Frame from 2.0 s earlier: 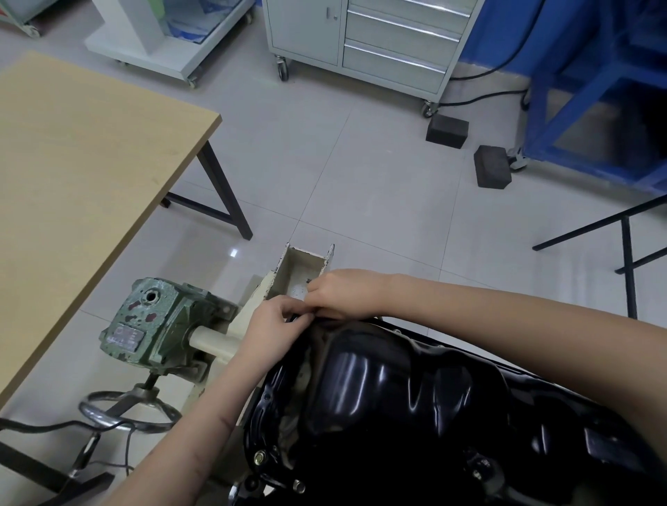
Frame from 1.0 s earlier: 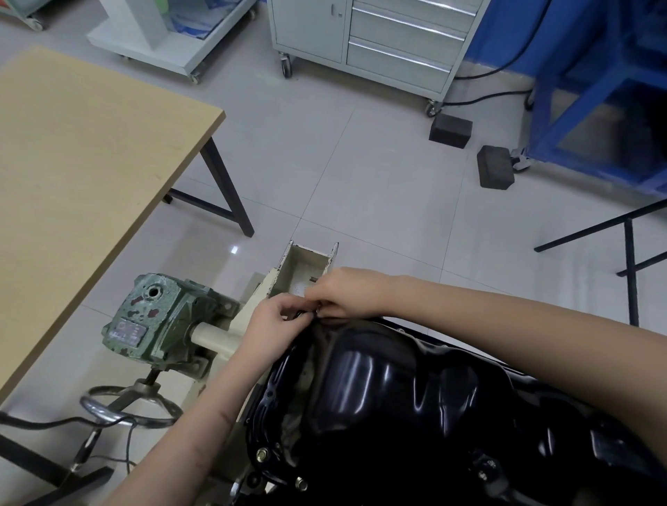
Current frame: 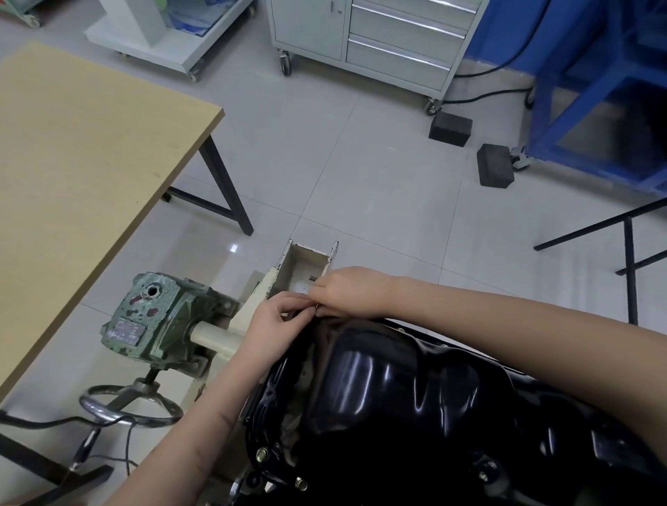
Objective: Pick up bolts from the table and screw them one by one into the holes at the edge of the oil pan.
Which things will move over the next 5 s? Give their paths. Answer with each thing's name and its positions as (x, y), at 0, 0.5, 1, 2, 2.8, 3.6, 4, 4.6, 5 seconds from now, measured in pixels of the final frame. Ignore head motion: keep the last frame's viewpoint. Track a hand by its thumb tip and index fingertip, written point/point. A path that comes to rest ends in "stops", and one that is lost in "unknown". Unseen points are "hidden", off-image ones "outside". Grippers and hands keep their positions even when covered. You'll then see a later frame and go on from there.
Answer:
left hand: (313, 308)/(323, 298) (307, 303)/(318, 303) (297, 312)/(319, 303) (291, 315)/(313, 297) (285, 304)/(301, 293) (301, 275)/(306, 271) (244, 317)/(258, 323) (120, 456)/(139, 465) outside
right hand: (305, 304)/(308, 291) (304, 305)/(304, 290) (295, 310)/(308, 292) (314, 300)/(317, 306) (312, 300)/(326, 309) (486, 252)/(483, 299) (476, 431)/(479, 437) (378, 419)/(424, 387) outside

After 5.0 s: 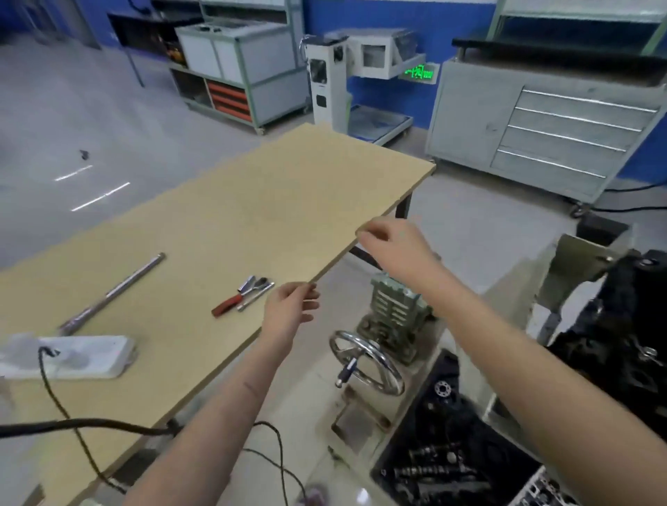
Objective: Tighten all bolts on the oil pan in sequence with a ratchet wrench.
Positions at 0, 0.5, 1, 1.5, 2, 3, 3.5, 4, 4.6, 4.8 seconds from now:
red-handled ratchet wrench: (238, 298) (242, 294) (253, 294) (245, 288) (333, 213) outside outside outside outside outside
short chrome extension bar: (256, 295) (256, 295) (266, 288) (263, 277) (400, 192) outside outside outside outside outside
chrome deep socket: (247, 284) (247, 284) (249, 280) (247, 267) (349, 182) outside outside outside outside outside
left hand: (308, 285)/(317, 287) (235, 294)/(230, 290) (245, 290)/(246, 278) (251, 265)/(251, 276) (352, 168)/(368, 185) outside outside outside outside outside
right hand: (358, 229)/(348, 232) (273, 300)/(271, 293) (258, 294)/(259, 294) (263, 275)/(260, 279) (407, 161)/(377, 172) outside outside outside outside outside

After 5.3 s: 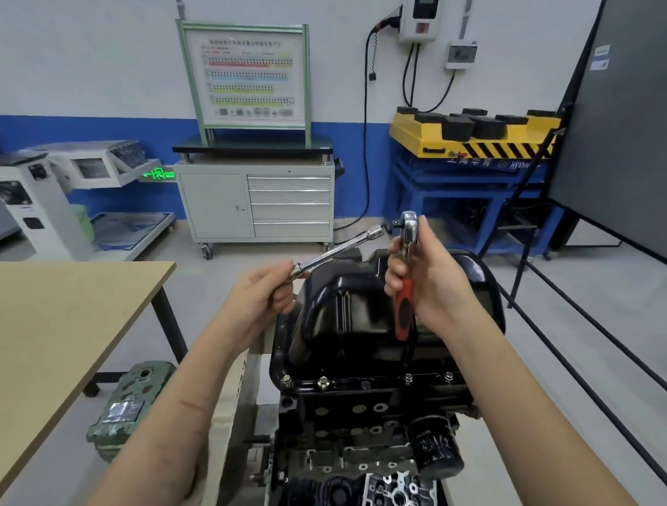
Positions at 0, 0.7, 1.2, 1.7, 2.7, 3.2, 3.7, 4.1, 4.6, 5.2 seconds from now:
red-handled ratchet wrench: (405, 276) (415, 281) (414, 281) (322, 293) (287, 281) (291, 271) (288, 287) (299, 286) stops
short chrome extension bar: (344, 247) (349, 257) (342, 265) (300, 328) (279, 319) (283, 315) (283, 327) (284, 327) stops
chrome deep socket: (293, 273) (298, 285) (297, 298) (298, 364) (285, 365) (287, 362) (288, 369) stops
left hand: (294, 263)/(304, 274) (296, 270)/(316, 293) (296, 283)/(315, 306) (306, 358)/(305, 356) (291, 350)/(288, 350) (290, 361)/(287, 359) (294, 361)/(290, 362) (296, 351)/(288, 359) (297, 360)/(290, 362) (297, 360)/(299, 357)
right hand: (415, 214)/(387, 251) (402, 226)/(395, 266) (384, 225)/(383, 266) (291, 301)/(301, 295) (263, 290)/(273, 294) (265, 277)/(287, 284) (273, 303)/(272, 293) (285, 307)/(278, 301) (284, 308)/(269, 295) (290, 307)/(266, 295)

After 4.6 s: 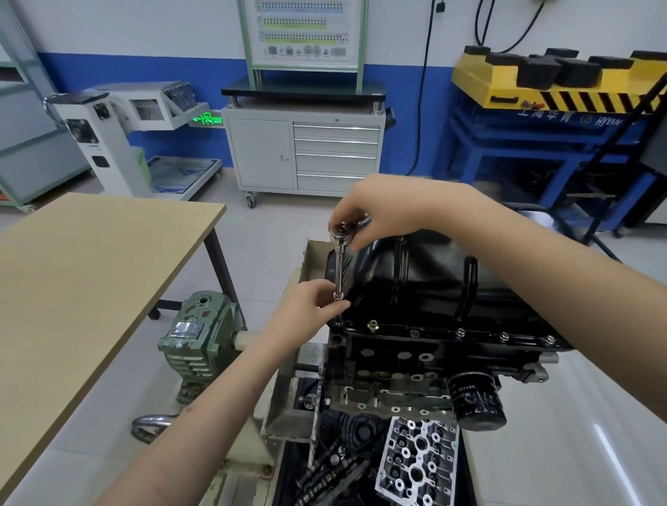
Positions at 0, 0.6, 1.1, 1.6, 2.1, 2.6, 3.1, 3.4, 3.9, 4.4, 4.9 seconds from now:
red-handled ratchet wrench: (361, 223) (357, 227) (354, 227) (398, 256) (394, 269) (357, 235) (356, 233) (400, 261) (350, 233) (351, 232) (385, 268)
right hand: (344, 247)/(329, 233) (350, 246)/(326, 232) (344, 247)/(343, 238) (333, 248)/(363, 238) (332, 245)/(373, 233) (341, 251)/(338, 236) (340, 243)/(352, 237) (334, 250)/(369, 232) (335, 247)/(336, 230) (338, 245)/(335, 235) (325, 247)/(365, 240)

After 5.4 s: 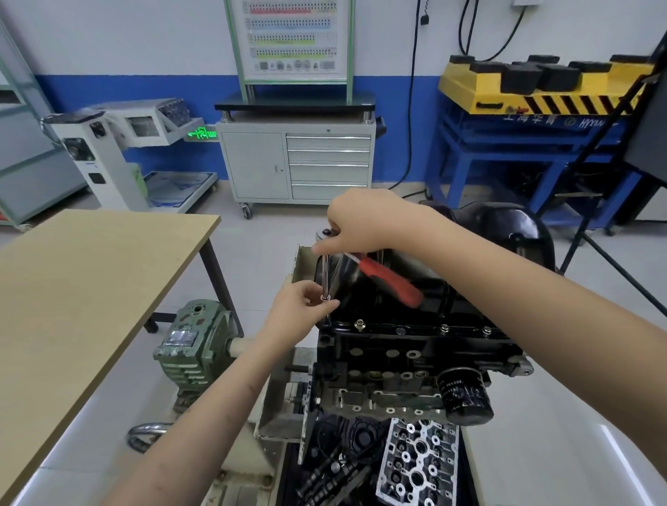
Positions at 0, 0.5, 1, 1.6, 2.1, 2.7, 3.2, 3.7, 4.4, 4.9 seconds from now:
red-handled ratchet wrench: (368, 267) (333, 237) (339, 232) (341, 234) (339, 235) (331, 235) (370, 265) (378, 257) (362, 272) (374, 259)
left hand: (338, 300)/(328, 303) (335, 302)/(331, 303) (332, 299)/(324, 305) (333, 300)/(332, 305) (332, 300)/(326, 313) (333, 298)/(326, 309) (335, 298)/(314, 313) (338, 301)/(315, 317) (335, 296)/(315, 311) (340, 300)/(317, 312)
right hand: (310, 242)/(352, 232) (314, 247)/(335, 235) (316, 243)/(320, 235) (320, 248)/(330, 244) (321, 245)/(337, 241) (316, 247)/(329, 239) (311, 243)/(349, 235) stops

